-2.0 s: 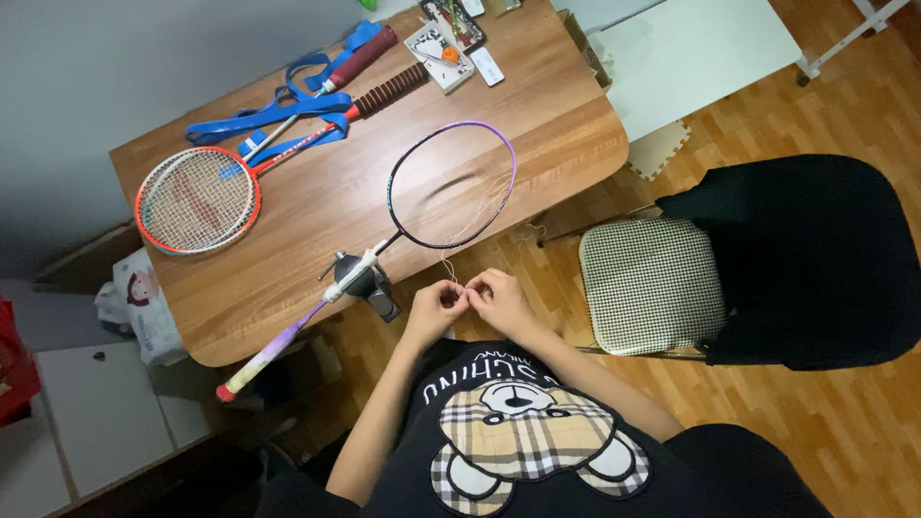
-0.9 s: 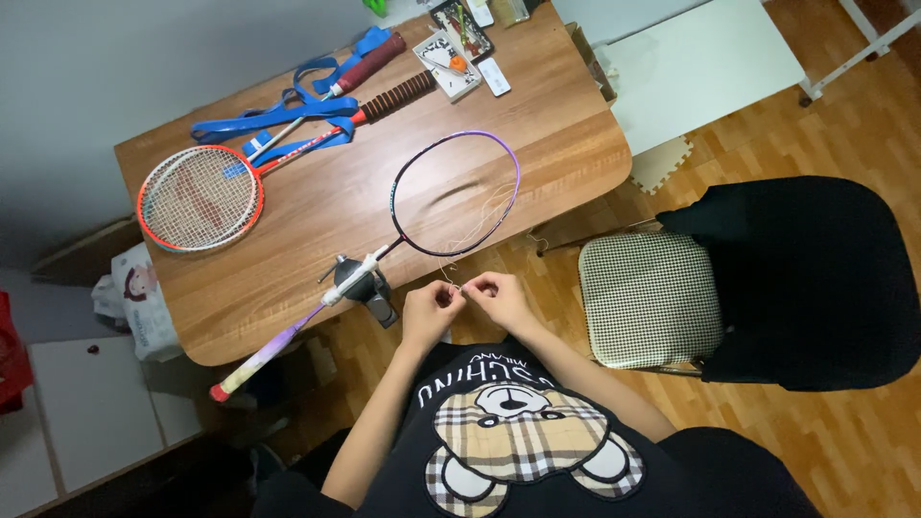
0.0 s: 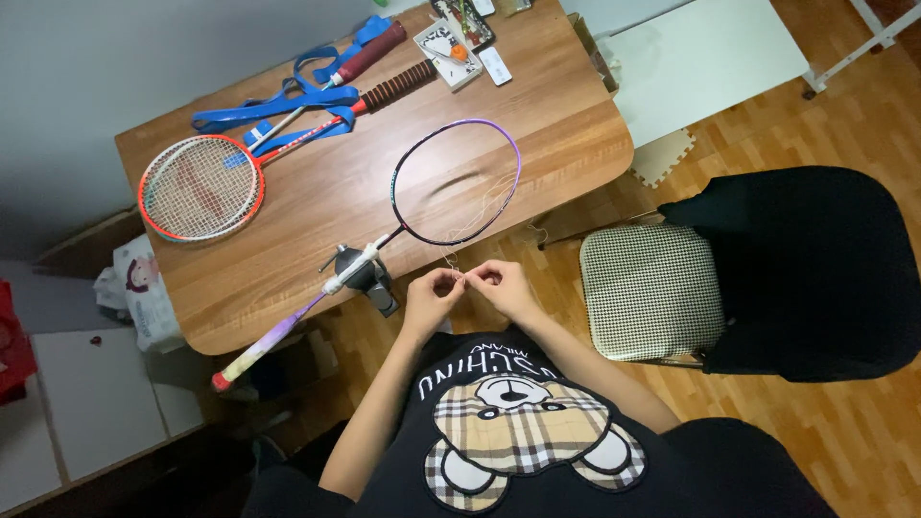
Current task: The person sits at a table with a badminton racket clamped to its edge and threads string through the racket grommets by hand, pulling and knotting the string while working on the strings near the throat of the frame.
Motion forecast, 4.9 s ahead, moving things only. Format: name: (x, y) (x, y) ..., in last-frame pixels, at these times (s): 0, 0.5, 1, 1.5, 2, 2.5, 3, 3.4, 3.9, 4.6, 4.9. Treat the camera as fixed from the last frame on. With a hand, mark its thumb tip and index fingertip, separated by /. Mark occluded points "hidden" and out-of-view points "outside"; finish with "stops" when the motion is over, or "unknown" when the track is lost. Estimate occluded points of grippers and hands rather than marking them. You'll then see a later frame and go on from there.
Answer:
thin white racket string: (453, 262) (461, 253) (467, 245) (462, 246) (466, 247) (464, 254) (464, 256) (460, 254) (464, 254) stops
left hand: (462, 281)/(462, 278) (455, 259)/(465, 261) (457, 258)/(466, 250) (454, 256)/(465, 250) (460, 259)/(469, 253) (463, 263)/(468, 263) (457, 263)/(467, 267) (453, 261)/(463, 263) (459, 262)/(467, 264) (465, 264)/(463, 258) (462, 261)/(463, 257)
right hand: (469, 277)/(470, 277) (474, 263)/(472, 260) (477, 254)/(472, 253) (473, 261)/(469, 247) (476, 257)/(472, 250) (480, 259)/(459, 238) (471, 267)/(469, 268) (472, 264)/(468, 264) (472, 265)/(474, 259) (479, 254)/(477, 250) (476, 257)/(475, 254)

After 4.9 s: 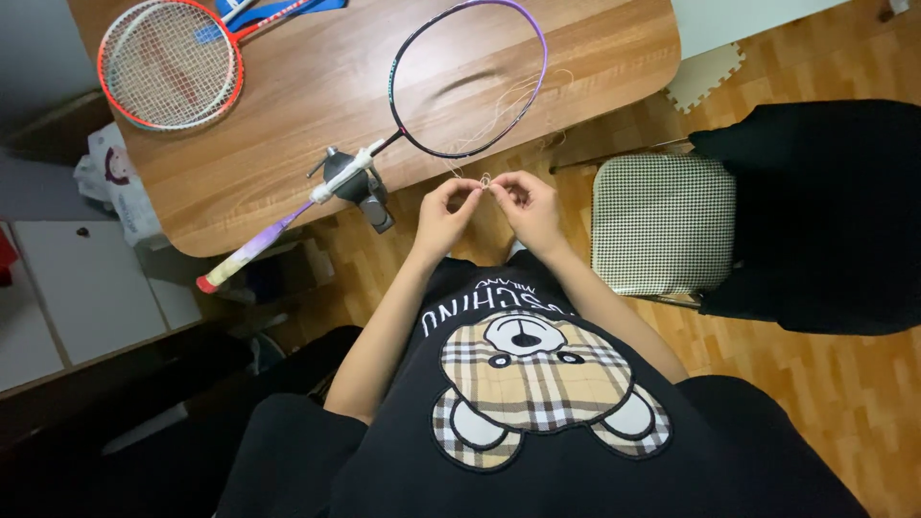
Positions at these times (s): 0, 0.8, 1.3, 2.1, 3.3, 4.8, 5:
thin white racket string: (485, 180) (483, 180) (490, 183) (493, 191) (465, 190) (477, 182) (476, 182)
left hand: (478, 192)/(480, 188) (481, 191)/(477, 186) (487, 195)/(483, 191) (494, 205)/(489, 200) (484, 213)/(483, 210) (459, 186)/(461, 188) (458, 185)/(460, 189)

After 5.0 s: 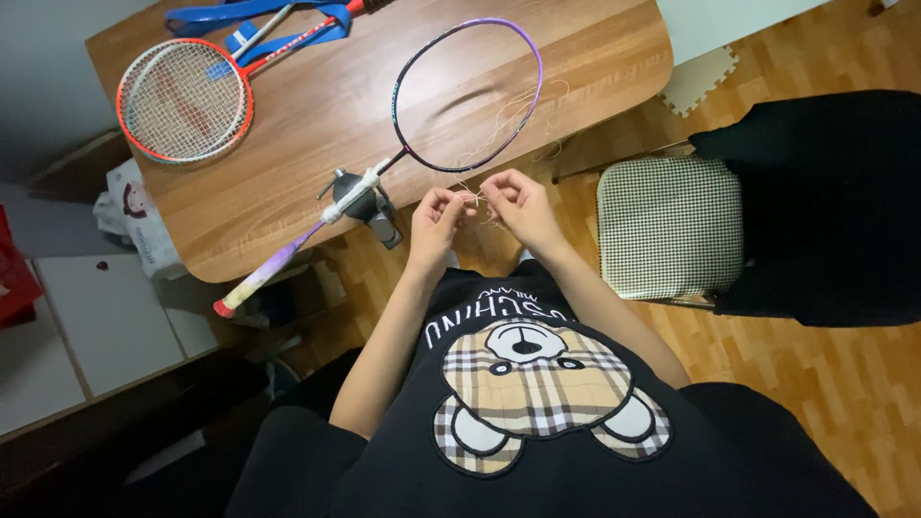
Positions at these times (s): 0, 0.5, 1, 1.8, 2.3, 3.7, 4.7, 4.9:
thin white racket string: (475, 194) (487, 190) (486, 188) (490, 192) (489, 190) (494, 181) (482, 163) (480, 164)
left hand: (457, 198)/(460, 202) (467, 186)/(485, 177) (466, 187)/(484, 178) (470, 194)/(479, 187) (467, 190)/(477, 183) (486, 193)/(489, 185) (474, 191)/(469, 188) (472, 194)/(468, 190)
right hand: (488, 189)/(486, 190) (509, 196)/(506, 175) (526, 184)/(527, 175) (519, 183)/(524, 185) (531, 176)/(530, 178) (504, 185)/(504, 183) (483, 188)/(482, 182) (478, 192)/(478, 186)

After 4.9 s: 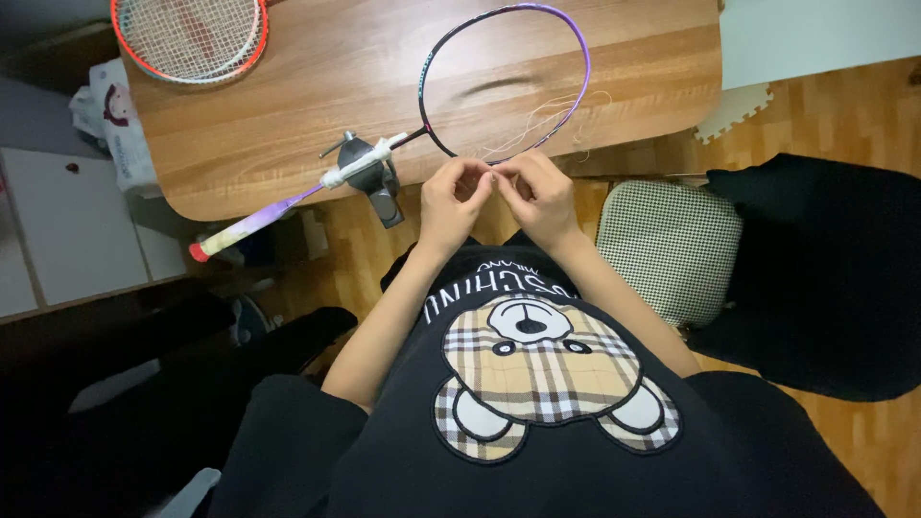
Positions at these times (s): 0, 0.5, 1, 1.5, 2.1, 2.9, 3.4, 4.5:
thin white racket string: (507, 147) (502, 158) (493, 180) (511, 192) (531, 201) (525, 189) (509, 191) (500, 187)
left hand: (491, 176)/(487, 171) (481, 181)/(477, 177) (491, 204)/(490, 196) (507, 211)/(509, 201) (518, 217)/(524, 204) (513, 206)/(516, 199) (507, 215)/(505, 206) (500, 212)/(501, 213)
right hand: (498, 175)/(500, 170) (499, 189)/(498, 179) (560, 212)/(573, 193) (523, 211)/(522, 203) (534, 225)/(540, 217) (529, 208)/(536, 205) (506, 216)/(507, 215) (507, 218)/(509, 212)

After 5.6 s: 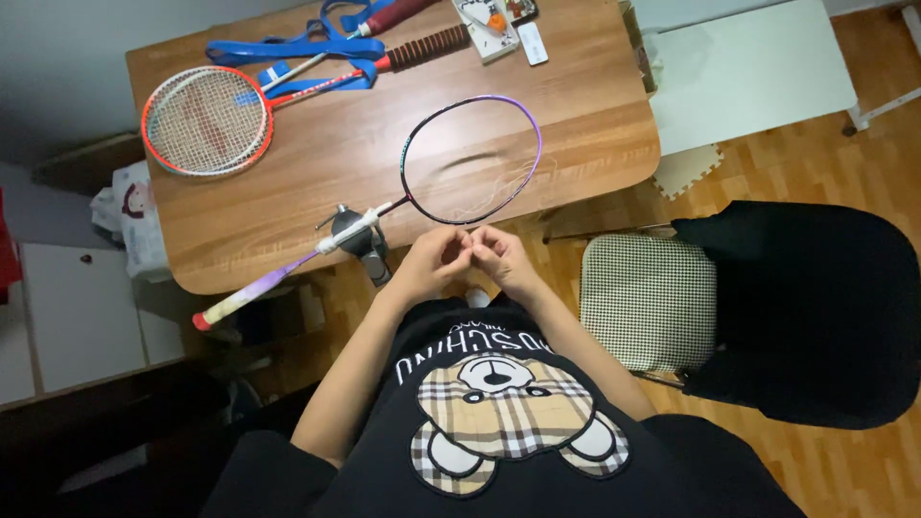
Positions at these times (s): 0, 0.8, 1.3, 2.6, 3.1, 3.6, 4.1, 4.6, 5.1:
thin white racket string: (471, 226) (493, 257) (498, 251) (489, 239) (486, 227) (488, 228) (483, 227) (482, 224) (486, 247)
left hand: (471, 253)/(465, 249) (487, 264)/(482, 262) (492, 263)/(489, 251) (483, 252)/(488, 244) (487, 243)/(481, 227) (490, 253)/(483, 240) (488, 249)/(474, 241) (477, 252)/(471, 246) (479, 247)/(481, 247)
right hand: (475, 244)/(474, 247) (499, 262)/(505, 256) (513, 250)/(508, 241) (491, 248)/(492, 221) (496, 234)/(499, 221) (490, 250)/(493, 242) (490, 246)/(482, 240) (487, 251)/(485, 241) (498, 248)/(500, 237)

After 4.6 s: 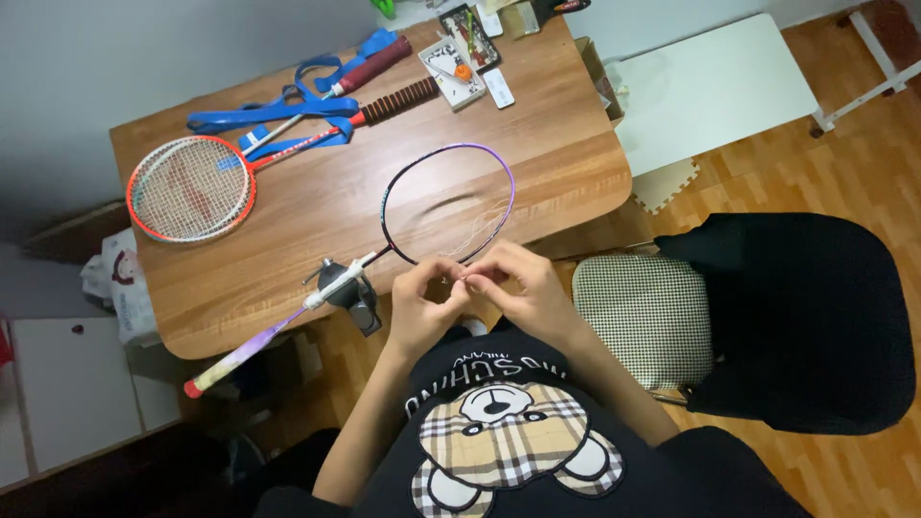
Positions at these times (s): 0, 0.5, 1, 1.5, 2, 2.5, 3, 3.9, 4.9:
thin white racket string: (468, 256) (473, 278) (471, 266) (473, 265) (478, 264) (472, 263) (471, 266) (483, 269) (475, 262)
left hand: (466, 283)/(459, 278) (467, 278)/(469, 278) (471, 277)/(472, 274) (474, 275)/(463, 261) (474, 277)/(474, 270) (467, 276)/(464, 267) (461, 273)/(464, 271) (474, 270)/(478, 264) (473, 269)/(472, 261)
right hand: (474, 282)/(472, 273) (484, 279)/(485, 269) (479, 281)/(482, 268) (482, 276)/(488, 265) (480, 278)/(486, 268) (472, 278)/(477, 270) (480, 274)/(484, 262) (494, 261)/(484, 272) (492, 258)/(477, 263)

